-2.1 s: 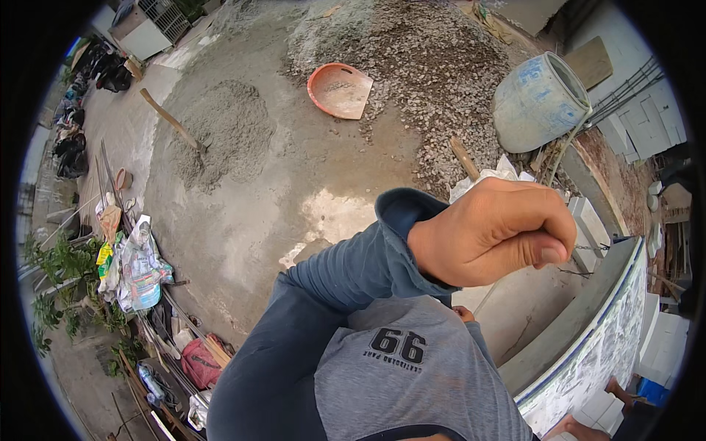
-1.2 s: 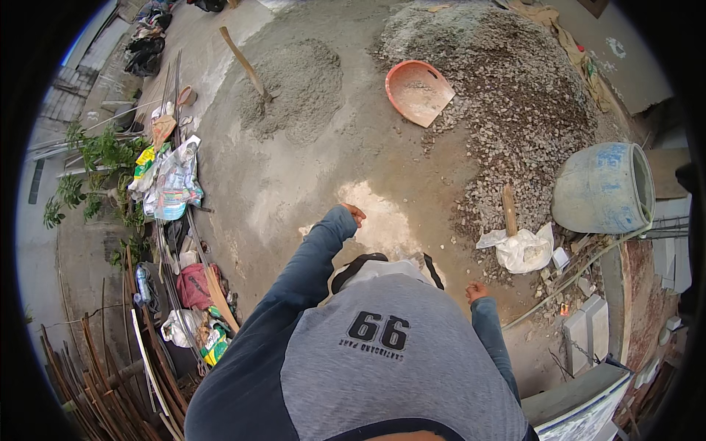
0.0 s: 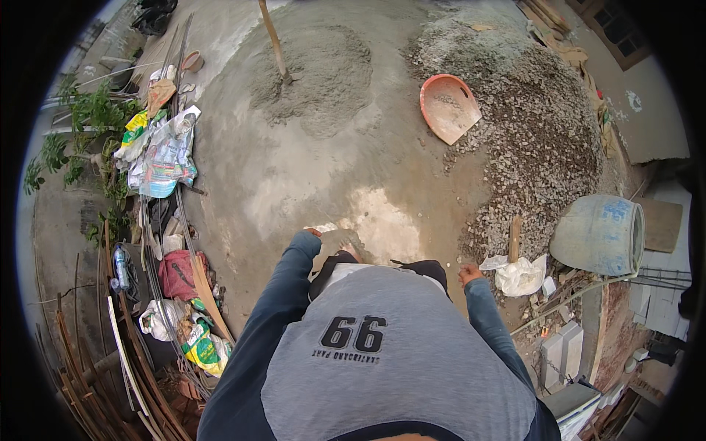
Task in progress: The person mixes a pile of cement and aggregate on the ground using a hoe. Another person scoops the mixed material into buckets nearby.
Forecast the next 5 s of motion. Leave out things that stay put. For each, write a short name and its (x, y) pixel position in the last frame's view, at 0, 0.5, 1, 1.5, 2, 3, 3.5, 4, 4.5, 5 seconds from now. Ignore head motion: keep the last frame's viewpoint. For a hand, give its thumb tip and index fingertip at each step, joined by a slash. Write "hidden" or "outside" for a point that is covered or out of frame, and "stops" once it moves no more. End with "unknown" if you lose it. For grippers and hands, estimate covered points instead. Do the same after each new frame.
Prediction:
left hand: (320, 244)/(319, 237) (279, 285)/(279, 278) (287, 260)/(285, 253) (295, 189)/(293, 180) (270, 181)/(271, 176) (279, 155)/(276, 154) (271, 165)/(271, 160) (234, 156)/(234, 157) (215, 141)/(211, 137) (221, 53)/(225, 46)
right hand: (459, 272)/(460, 267) (431, 258)/(434, 253) (410, 205)/(410, 200) (433, 186)/(435, 184) (380, 155)/(381, 151) (409, 145)/(413, 143) (402, 161)/(404, 159) (365, 138)/(371, 137) (292, 110)/(297, 109) (297, 97)/(302, 98)

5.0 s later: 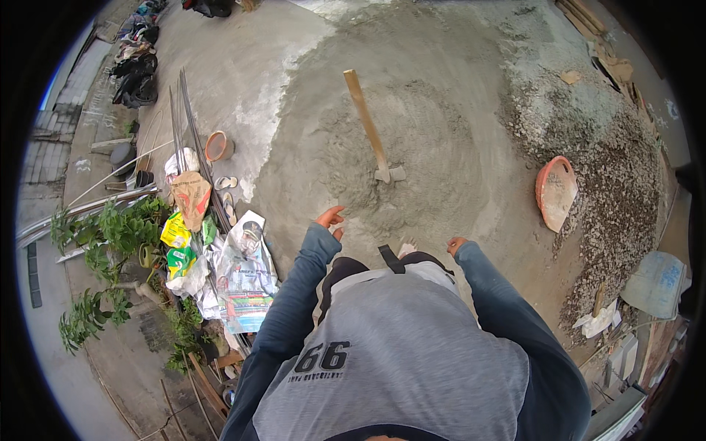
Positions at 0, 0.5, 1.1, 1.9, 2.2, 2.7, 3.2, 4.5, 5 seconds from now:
hoe with a wooden handle: (370, 128) (374, 138) (325, 178) (458, 149) (461, 141) (399, 167) (457, 117) (440, 106) (421, 143)
left hand: (343, 229)/(343, 212) (361, 101)/(379, 90) (263, 138)/(266, 135) (399, 159)/(405, 157) (390, 158)/(392, 157) (314, 186)/(320, 180) (398, 144)/(402, 142) (397, 136)/(399, 137) (362, 182)/(363, 180)
right hand: (447, 250)/(449, 245) (392, 220)/(395, 220) (349, 162)/(342, 167) (452, 114)/(461, 117) (437, 126)/(446, 129) (373, 142)/(390, 144) (431, 106)/(440, 109) (404, 109)/(425, 103) (389, 134)/(396, 137)

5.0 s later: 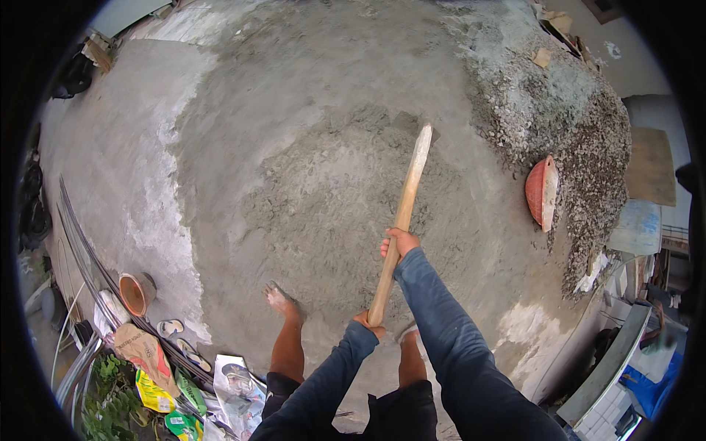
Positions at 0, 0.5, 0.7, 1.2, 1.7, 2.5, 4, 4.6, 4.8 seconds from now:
hoe with a wooden handle: (405, 207) (399, 172) (384, 134) (385, 208) (378, 251) (372, 220) (351, 291) (398, 227) (376, 299)
left hand: (379, 330)/(376, 322) (370, 288)/(361, 275) (368, 219)/(358, 206) (370, 311)/(360, 298) (344, 382)/(335, 369) (367, 346)/(364, 337) (294, 421)/(290, 413) (333, 378)/(332, 366) (304, 436)/(302, 423)
right hand: (385, 240)/(392, 235) (386, 198)/(395, 186) (374, 160)/(398, 143) (371, 249)/(395, 224) (358, 274)/(364, 266) (362, 206)/(364, 207) (329, 310)/(332, 310) (378, 242)/(380, 242) (354, 316)/(356, 315)

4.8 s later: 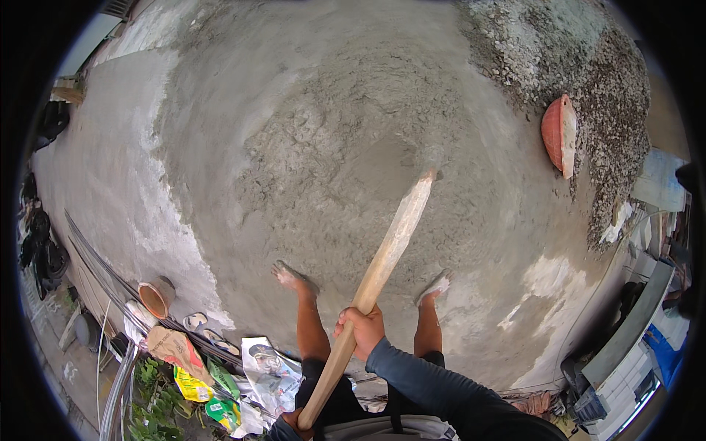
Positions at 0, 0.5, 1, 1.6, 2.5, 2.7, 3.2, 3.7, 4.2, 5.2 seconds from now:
hoe with a wooden handle: (375, 278) (419, 190) (312, 271) (336, 171) (281, 192) (322, 201) (262, 193) (289, 226) (378, 208) (377, 246)
left hand: (315, 423)/(313, 409) (380, 338)/(375, 327) (308, 420)/(303, 408) (331, 333)/(326, 320) (396, 309)/(385, 286) (437, 345)/(423, 317) (409, 331)/(390, 314) (437, 295)/(416, 274) (492, 361)/(478, 327) (403, 410)/(391, 382)
right hand: (348, 304)/(350, 302) (402, 203)/(404, 202) (294, 304)/(298, 299) (322, 183)/(326, 180) (286, 205)/(293, 193) (329, 228)/(335, 215) (264, 234)/(265, 211) (300, 240)/(302, 219) (376, 268)/(374, 242) (370, 258)/(378, 243)

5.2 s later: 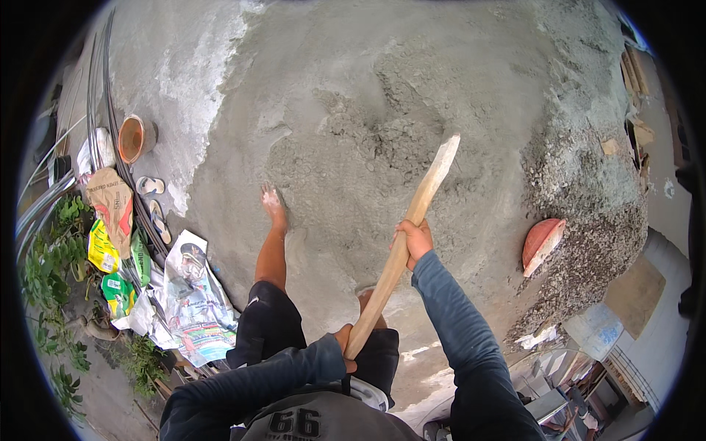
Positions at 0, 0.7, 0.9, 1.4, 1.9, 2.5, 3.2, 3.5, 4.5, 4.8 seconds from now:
hoe with a wooden handle: (414, 218) (348, 211) (380, 168) (350, 261) (456, 188) (411, 179) (412, 241) (446, 199) (450, 208) (395, 201)
left hand: (355, 364)/(352, 334) (244, 306)/(242, 295) (293, 272)/(289, 260) (244, 358)/(240, 345) (375, 283)/(370, 267) (294, 258)/(293, 246) (301, 300)/(303, 287) (330, 228)/(334, 216) (354, 244)/(355, 233) (296, 229)/(300, 213)
right hand: (398, 224)/(405, 218) (326, 213)/(325, 217) (361, 174)/(361, 176) (328, 265)/(327, 267) (440, 188)/(439, 191) (394, 175)/(392, 176) (397, 236)/(396, 238) (436, 189)/(434, 191) (451, 197)/(451, 198) (407, 186)/(404, 187)

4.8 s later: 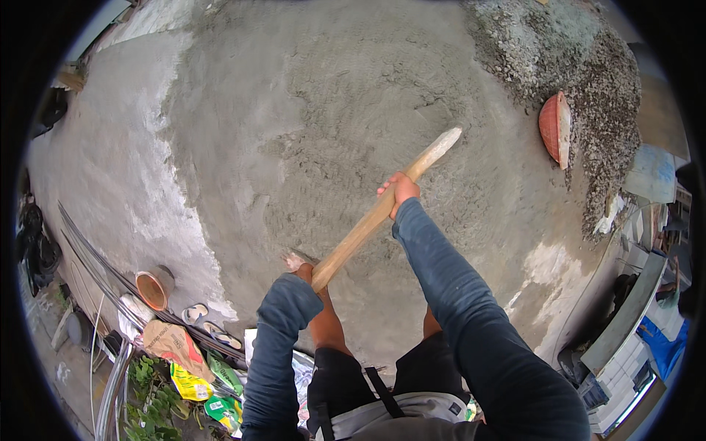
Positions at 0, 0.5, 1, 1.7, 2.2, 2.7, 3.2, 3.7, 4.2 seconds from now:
hoe with a wooden handle: (388, 201) (344, 243) (393, 168) (407, 264) (516, 289) (555, 287) (558, 311) (541, 328) (524, 371)
left hand: (314, 291)/(308, 275) (291, 386)/(284, 376) (380, 306)/(372, 297) (351, 400)/(347, 385) (463, 363)/(462, 347) (347, 365)/(343, 363) (456, 339)/(454, 331) (326, 413)/(322, 410) (353, 410)/(348, 405)
right hand: (392, 176)/(391, 178) (320, 270)/(325, 265) (380, 183)/(383, 181) (385, 284)/(391, 278) (518, 256)/(517, 256) (560, 279)/(554, 277) (566, 318)/(564, 311) (556, 330)/(554, 325) (543, 366)/(539, 364)

